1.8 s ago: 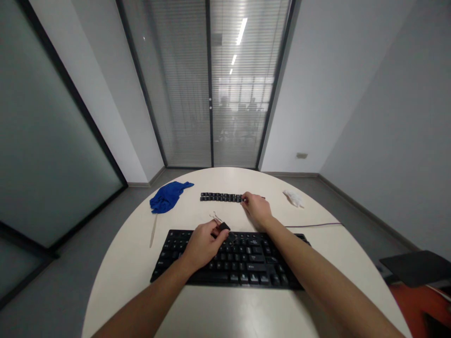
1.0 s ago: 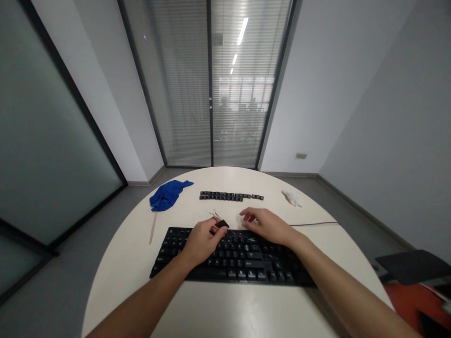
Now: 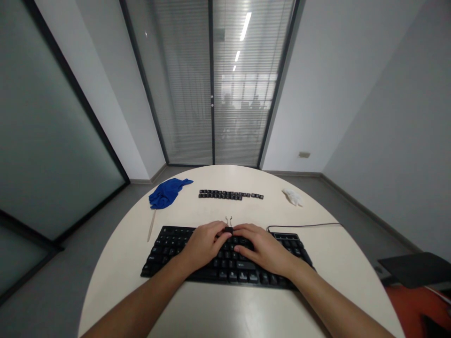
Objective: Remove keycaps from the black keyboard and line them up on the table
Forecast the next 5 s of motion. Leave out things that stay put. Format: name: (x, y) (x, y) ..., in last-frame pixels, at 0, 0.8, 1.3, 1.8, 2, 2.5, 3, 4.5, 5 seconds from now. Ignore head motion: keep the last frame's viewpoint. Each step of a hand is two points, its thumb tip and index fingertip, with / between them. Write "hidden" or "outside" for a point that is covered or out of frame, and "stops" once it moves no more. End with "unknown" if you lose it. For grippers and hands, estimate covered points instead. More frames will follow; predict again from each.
wire keycap puller with black handle: (228, 229) (222, 223) (224, 232) (219, 222) stops
small black keycap: hidden hidden hidden (230, 234) (230, 234) (246, 222) (251, 210) (244, 198) (245, 199)
left hand: (229, 233)/(226, 239) (227, 227)/(227, 231) (230, 234)/(233, 234) (227, 226)/(224, 229) (227, 227)/(225, 229) (224, 226)/(222, 227) stops
right hand: (236, 248)/(230, 235) (236, 246)/(229, 235) (236, 241)/(232, 235) (235, 242)/(230, 236) (235, 243)/(231, 240) (249, 224)/(247, 220) (255, 213)/(252, 211) (246, 200)/(247, 197) (246, 241)/(239, 223)

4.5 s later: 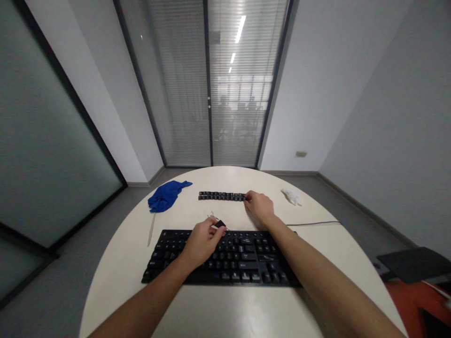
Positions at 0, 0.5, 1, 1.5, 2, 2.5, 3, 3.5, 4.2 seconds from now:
wire keycap puller with black handle: (219, 224) (220, 223) (226, 226) (226, 226) (232, 233) (229, 229) (228, 228) (223, 223) (224, 226)
left hand: (225, 227)/(224, 229) (226, 226)/(225, 227) (228, 229)/(227, 237) (229, 230)/(227, 236) (232, 237)/(228, 245) (232, 233)/(230, 241) (231, 230)/(230, 236) (228, 227)/(227, 231) (230, 229)/(227, 232)
right hand: (247, 201)/(247, 198) (248, 243)/(241, 224) (247, 273)/(236, 232) (240, 254)/(232, 234) (242, 243)/(232, 239) (242, 243)/(231, 239) (238, 243)/(231, 240) (237, 244)/(232, 236) (237, 241)/(236, 232)

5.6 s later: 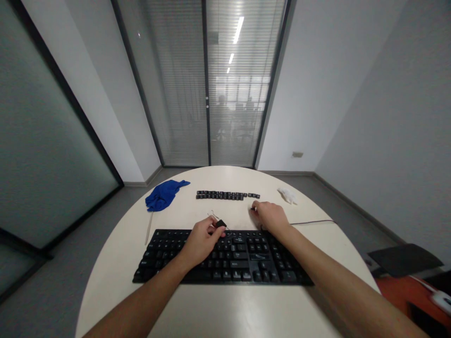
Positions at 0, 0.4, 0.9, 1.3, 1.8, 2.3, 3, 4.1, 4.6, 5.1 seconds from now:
wire keycap puller with black handle: (220, 223) (220, 224) (220, 224) (220, 225) (221, 225) (221, 225) (227, 226) (240, 226) (245, 228) (243, 233)
small black keycap: (254, 208) (245, 198) stops
left hand: (225, 227)/(223, 230) (225, 227)/(223, 230) (225, 227)/(223, 230) (225, 228)/(224, 231) (225, 228)/(224, 231) (225, 227)/(224, 230) (230, 230)/(229, 232) (244, 233)/(244, 223) (246, 234)/(248, 226) (246, 240)/(247, 235)
right hand: (254, 210)/(256, 209) (248, 200)/(251, 200) (246, 200)/(249, 198) (246, 200)/(249, 197) (248, 200)/(249, 197) (249, 207)/(250, 203) (241, 248)/(239, 236) (242, 242)/(240, 236) (245, 243)/(242, 239) (248, 239)/(238, 239)

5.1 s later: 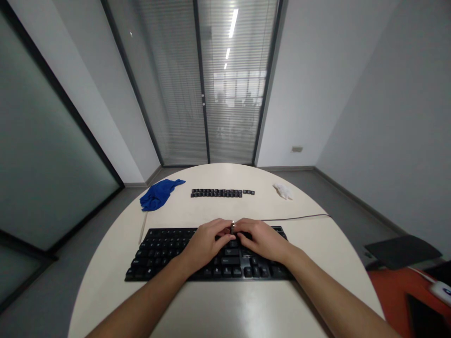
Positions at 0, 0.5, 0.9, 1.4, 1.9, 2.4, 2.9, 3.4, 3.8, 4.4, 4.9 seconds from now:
wire keycap puller with black handle: (233, 229) (227, 226) (233, 227) (241, 223) (239, 233) (226, 241) (219, 228) (212, 226) (214, 227) (210, 223) (211, 223)
wide black keycap: hidden hidden hidden hidden hidden hidden hidden (227, 230) (227, 234) (234, 218) (252, 209)
left hand: (236, 237)/(237, 231) (231, 232)/(232, 227) (221, 228)/(224, 224) (228, 239)/(232, 232) (224, 233)/(229, 230) (233, 243)/(238, 229) (223, 228)/(225, 223) (221, 224)/(223, 224) (222, 227)/(225, 228) (219, 222)/(221, 224) (217, 222)/(221, 225)
right hand: (239, 235)/(229, 235) (230, 238)/(226, 233) (230, 234)/(234, 235) (235, 227)/(231, 229) (234, 241)/(234, 227) (228, 241)/(223, 235) (230, 234)/(228, 229) (231, 236)/(228, 230) (228, 241)/(228, 235) (240, 223)/(235, 216) (258, 211)/(257, 208)

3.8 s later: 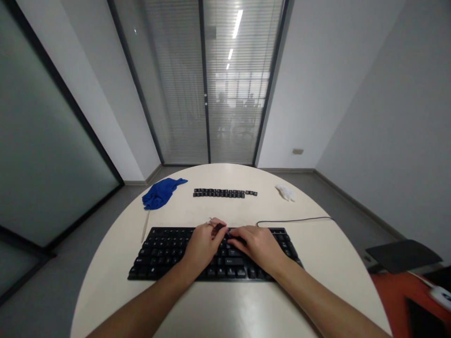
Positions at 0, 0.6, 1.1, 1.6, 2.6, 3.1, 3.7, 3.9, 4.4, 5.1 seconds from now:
black keyboard: (217, 253) (216, 253) (216, 253) (216, 253) (216, 253) (216, 252) (204, 255) (204, 254) (202, 256) (201, 257)
wide black keycap: (231, 235) (240, 219) (255, 210) (251, 197) stops
right hand: (231, 242)/(231, 236) (244, 224)/(239, 217) (261, 213)/(259, 210) (257, 199)/(256, 197) (254, 198)/(252, 194) (250, 229)/(247, 228) (239, 235)/(234, 232) (239, 235)/(234, 232) (238, 235)/(233, 235) (237, 239)/(231, 240)

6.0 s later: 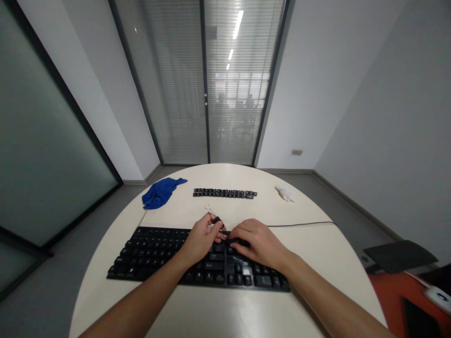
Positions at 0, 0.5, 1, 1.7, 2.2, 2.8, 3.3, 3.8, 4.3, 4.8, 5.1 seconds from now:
wire keycap puller with black handle: (216, 222) (216, 222) (216, 223) (217, 222) (217, 222) (218, 222) (221, 225) (228, 225) (236, 231) (226, 224) (224, 221)
small black keycap: (229, 235) (230, 231) (261, 206) (257, 196) stops
left hand: (226, 221)/(222, 225) (226, 224)/(221, 227) (225, 224)/(221, 227) (224, 224)/(220, 227) (225, 224)/(221, 226) (226, 224)/(221, 226) (228, 227)/(227, 229) (234, 228)/(234, 231) (240, 236)/(236, 241) (234, 226)/(233, 228) (232, 221)/(227, 223)
right hand: (233, 245)/(229, 241) (236, 233)/(232, 231) (264, 208)/(263, 208) (260, 199)/(260, 196) (259, 199)/(258, 196) (258, 199)/(257, 196) (260, 203)/(259, 196) (245, 224)/(242, 227) (244, 228)/(242, 231) (240, 249)/(236, 240) (239, 241)/(235, 231)

